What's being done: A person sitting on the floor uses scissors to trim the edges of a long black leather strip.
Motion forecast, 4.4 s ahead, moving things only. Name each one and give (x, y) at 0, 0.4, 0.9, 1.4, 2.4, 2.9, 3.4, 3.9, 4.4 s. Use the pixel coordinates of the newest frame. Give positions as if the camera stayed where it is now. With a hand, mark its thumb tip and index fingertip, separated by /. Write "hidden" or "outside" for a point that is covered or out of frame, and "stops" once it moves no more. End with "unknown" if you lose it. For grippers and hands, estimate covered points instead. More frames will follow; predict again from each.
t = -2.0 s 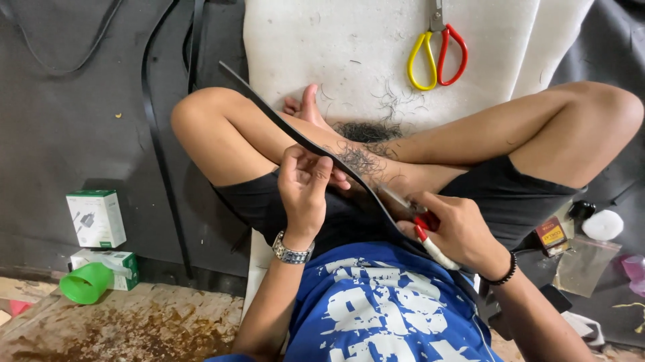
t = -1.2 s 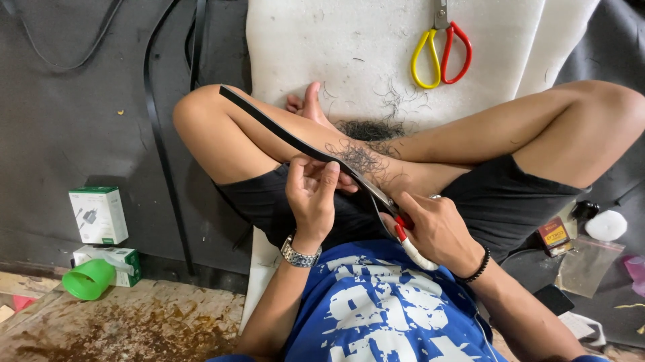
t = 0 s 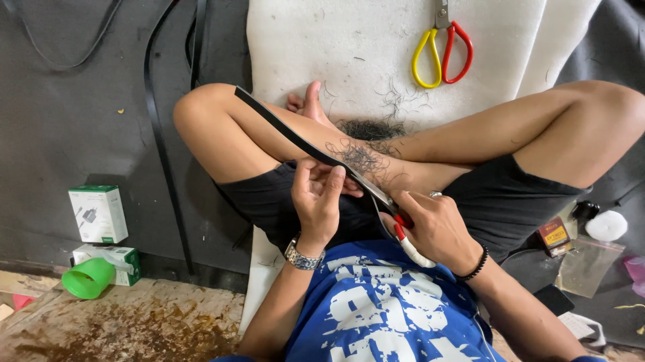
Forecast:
long black leather strip: (349, 171) (350, 172) (356, 177) (362, 178) (367, 183) (374, 196) (377, 207) (380, 220) (380, 230)
left hand: (339, 168)/(333, 159) (341, 169)/(336, 161) (347, 173)/(343, 165) (361, 178)/(356, 170) (359, 176)/(361, 174) (346, 168)/(346, 165) (344, 169)/(345, 167) (355, 176)/(357, 173) (363, 183)/(365, 179)

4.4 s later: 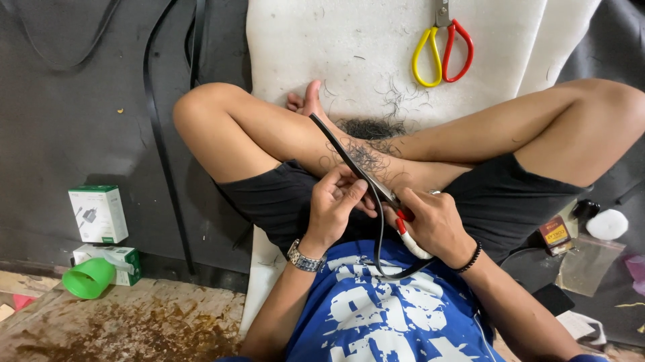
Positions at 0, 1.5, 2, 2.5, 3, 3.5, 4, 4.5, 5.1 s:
long black leather strip: (381, 229) (368, 251) (359, 264) (357, 269) (353, 270) (350, 274) (345, 279) (343, 283) (341, 285)
scissors with red and white handles: (398, 208) (394, 207) (396, 205) (404, 200) (403, 210) (392, 208) (395, 207) (396, 207) (426, 177)
left hand: (363, 182)/(366, 179) (353, 173)/(353, 169) (366, 182)/(366, 181) (374, 188)/(373, 185) (343, 163)/(344, 163) (346, 169)/(343, 173) (357, 176)/(355, 177) (359, 182)/(357, 183) (330, 167)/(335, 165)
right hand: (385, 207)/(403, 208) (382, 207)/(398, 203) (384, 206)/(398, 199) (380, 197)/(391, 202) (383, 206)/(391, 196) (382, 209)/(390, 202) (388, 209)/(393, 200) (387, 210)/(395, 203) (427, 190)/(438, 167)

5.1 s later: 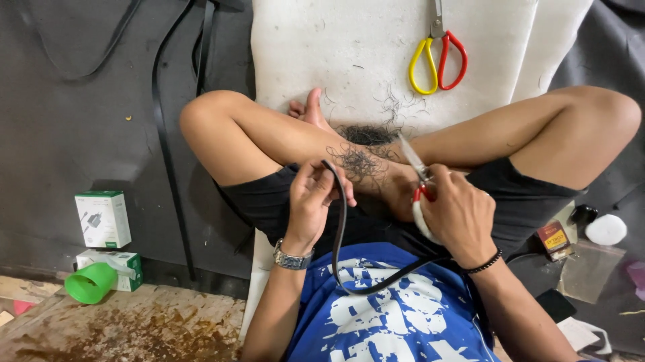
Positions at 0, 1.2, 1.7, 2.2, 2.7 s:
long black leather strip: (341, 285) (305, 210) (374, 189) (396, 154) (331, 119)
scissors with red and white handles: (423, 181) (433, 206) stops
left hand: (329, 169)/(334, 168) (1, 168)/(39, 161) (317, 171)/(319, 172) (361, 149)/(371, 139) (113, 129)/(132, 122)
right hand: (424, 193)/(434, 171) (428, 222)/(431, 241) (414, 181)/(429, 196) (435, 171)/(441, 173) (591, 117)/(611, 134)

